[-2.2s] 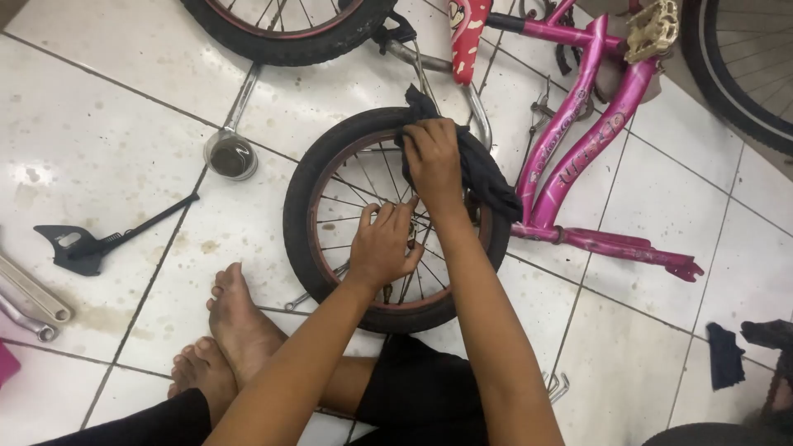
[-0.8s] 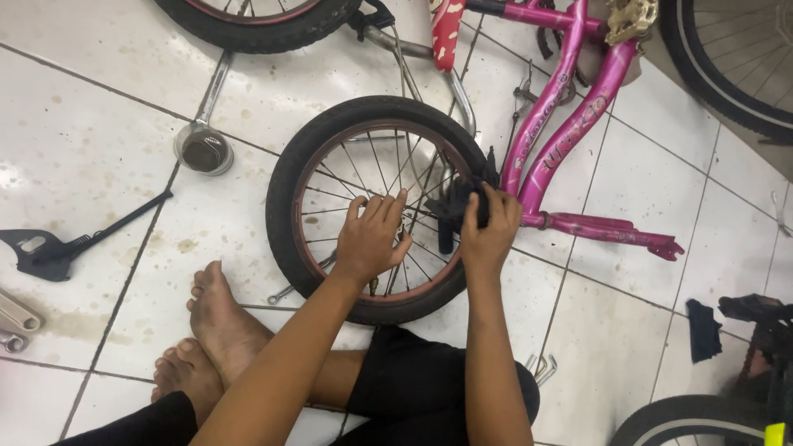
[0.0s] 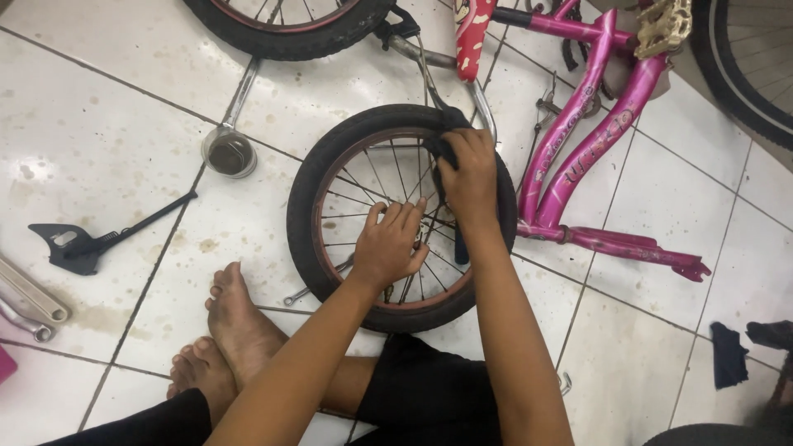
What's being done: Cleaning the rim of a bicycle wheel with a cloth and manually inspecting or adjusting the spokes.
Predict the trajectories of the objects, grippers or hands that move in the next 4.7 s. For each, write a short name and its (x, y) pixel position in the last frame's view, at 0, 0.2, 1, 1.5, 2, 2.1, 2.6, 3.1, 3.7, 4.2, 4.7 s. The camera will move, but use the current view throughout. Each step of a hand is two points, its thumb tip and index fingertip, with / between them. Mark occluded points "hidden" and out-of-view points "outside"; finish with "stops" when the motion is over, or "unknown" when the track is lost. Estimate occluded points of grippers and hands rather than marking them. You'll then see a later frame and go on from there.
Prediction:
black cleaning cloth: (444, 139) (479, 195) (479, 200) (486, 216) (477, 248) (471, 257) (471, 249) (481, 223) (475, 237) (470, 253) (477, 232)
left hand: (418, 240)/(425, 202) (421, 239)/(425, 202) (426, 230)/(430, 196) (431, 229)/(431, 197) (439, 221)/(432, 192) stops
right hand: (442, 156)/(443, 138) (483, 201)/(490, 185) (486, 198)/(499, 179) (497, 205)/(504, 191) (482, 254)/(492, 240) (485, 255)/(491, 241) (478, 255)/(492, 241) (496, 214)/(501, 199) (488, 235)/(497, 220) (483, 256)/(490, 241) (492, 225)/(505, 211)

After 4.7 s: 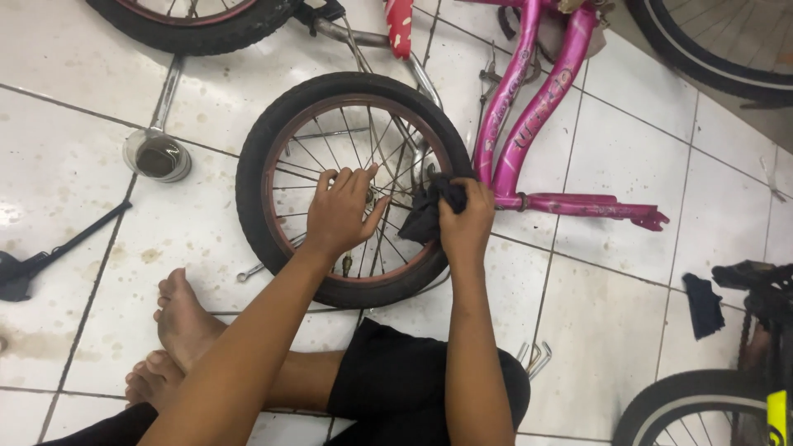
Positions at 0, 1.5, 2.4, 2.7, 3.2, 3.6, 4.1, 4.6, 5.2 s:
black cleaning cloth: (429, 208) (434, 210) (437, 201) (441, 197) (431, 211) (432, 217) (421, 225) (410, 225) (362, 261)
small bicycle wheel with red rim: (356, 190) (365, 168) stops
left hand: (387, 198)/(377, 170) (383, 178)/(386, 136) (394, 177)/(383, 140) (399, 182)/(384, 139) (402, 177)/(381, 140) stops
right hand: (443, 199)/(453, 183) (448, 221)/(452, 195) (456, 205)/(456, 179) (458, 195)/(464, 172) (448, 225)/(451, 206) (450, 223)/(452, 205) (431, 246)/(432, 228) (413, 260)/(412, 240) (377, 279)/(374, 259)

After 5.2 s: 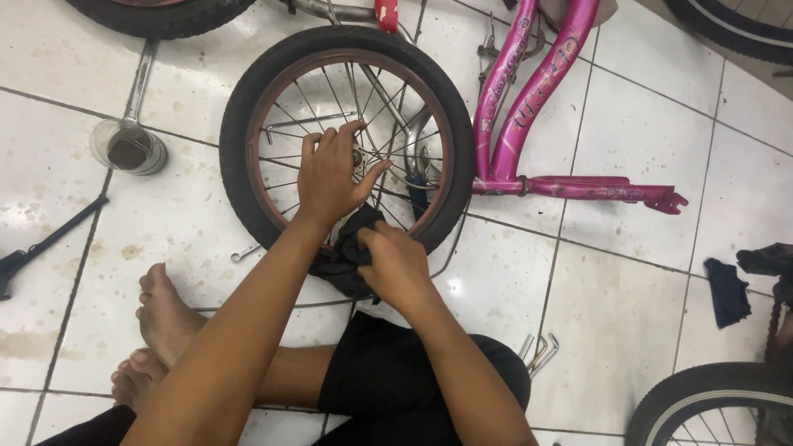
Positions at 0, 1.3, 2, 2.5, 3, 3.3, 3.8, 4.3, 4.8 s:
black cleaning cloth: (349, 253) (357, 257) (393, 247) (363, 262) (346, 286) (350, 344) (413, 274) (334, 196) (330, 119)
small bicycle wheel with red rim: (348, 154) (346, 153) (347, 156) (337, 175) (332, 193) (332, 193) (332, 193) (326, 168) (343, 157)
left hand: (387, 162)/(361, 127) (385, 159)/(361, 127) (384, 161)/(360, 127) (353, 197)/(336, 150) (320, 205)/(316, 195) (338, 176)/(350, 174) (340, 147)/(359, 147) (233, 168)/(230, 123) (222, 90)/(216, 89)
right hand: (366, 271)/(362, 250) (371, 267)/(365, 252) (410, 244)/(412, 225) (366, 253)/(375, 230) (375, 281)/(387, 246) (386, 338)/(397, 284) (437, 241)/(432, 198) (352, 141)/(350, 121) (345, 66)/(350, 47)

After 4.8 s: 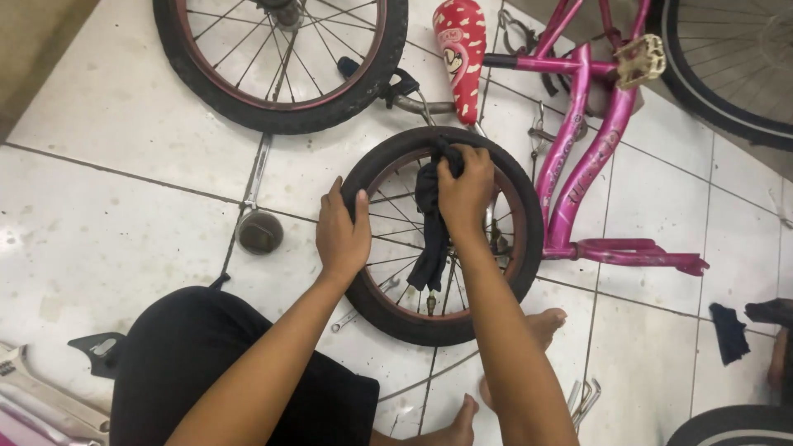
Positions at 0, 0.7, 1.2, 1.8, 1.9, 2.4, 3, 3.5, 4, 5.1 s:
black cleaning cloth: (431, 204) (416, 217) (375, 183) (407, 214) (409, 220) (392, 177) (416, 240) (417, 242) (412, 251) (396, 179)
left hand: (359, 191)/(338, 182) (352, 192)/(349, 177) (352, 188)/(351, 176) (327, 172)/(349, 172) (327, 171)/(349, 172) (331, 172)/(353, 172) (318, 170)/(350, 175) (327, 168)/(356, 165) (337, 171)/(360, 169) (361, 175)/(359, 179)
right hand: (447, 162)/(454, 148) (405, 173)/(405, 156) (382, 189)/(379, 172) (359, 217)/(358, 197) (360, 231)/(355, 210) (385, 179)/(389, 163) (361, 222)/(369, 205) (367, 202)/(373, 191) (360, 229)/(366, 216) (401, 185)/(403, 164)

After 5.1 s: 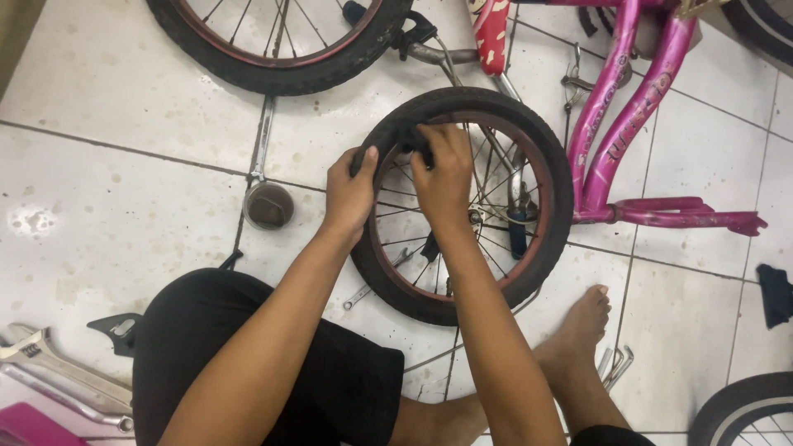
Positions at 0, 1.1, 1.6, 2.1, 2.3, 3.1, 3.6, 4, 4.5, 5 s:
black cleaning cloth: (411, 146) (395, 150) (387, 185) (425, 235) (426, 239) (433, 238) (428, 257) (427, 260) (430, 261) (452, 272)
left hand: (373, 143)/(371, 148) (369, 146)/(370, 150) (362, 138)/(364, 139) (348, 142)/(369, 153) (361, 147)/(370, 150) (396, 166)/(372, 154) stops
right hand: (417, 152)/(419, 129) (399, 159)/(398, 139) (380, 187)/(380, 171) (368, 235)/(369, 217) (372, 242)/(375, 224) (374, 218)/(377, 201) (393, 281)/(392, 264) (388, 279)/(389, 261) (387, 286)/(388, 269) (432, 309)/(429, 294)

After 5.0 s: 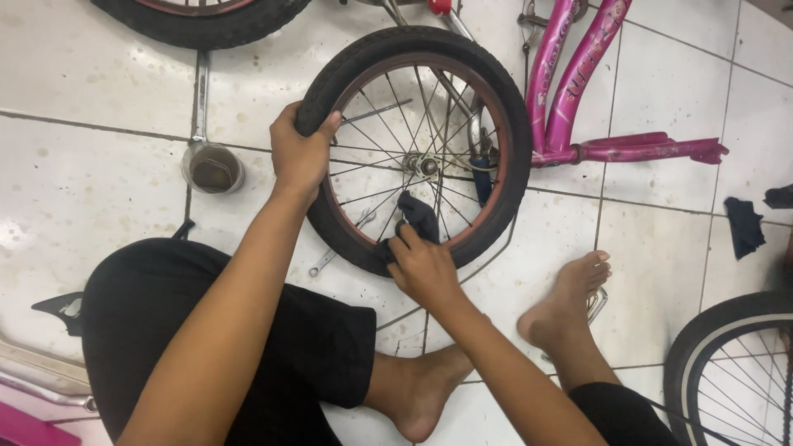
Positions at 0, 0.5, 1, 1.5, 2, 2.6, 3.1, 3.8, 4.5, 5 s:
black cleaning cloth: (414, 223) (440, 229) (439, 229) (438, 235) (449, 224) (432, 247) (429, 246) (396, 244) (357, 174) (353, 161)
left hand: (336, 112)/(316, 105) (336, 114)/(315, 105) (336, 114)/(313, 106) (341, 113)/(316, 106) (337, 113)/(314, 104) (335, 109)/(310, 102) (337, 112)/(310, 105) (333, 112)/(311, 109) (306, 105)/(316, 117) (296, 89)/(306, 100)
right hand: (397, 263)/(392, 248) (451, 258)/(439, 256) (425, 271)/(410, 264) (393, 270)/(386, 254) (431, 257)/(431, 244) (367, 270)/(372, 253) (365, 258)/(370, 244) (318, 198)/(323, 187) (361, 81)/(367, 62) (358, 65)/(366, 49)

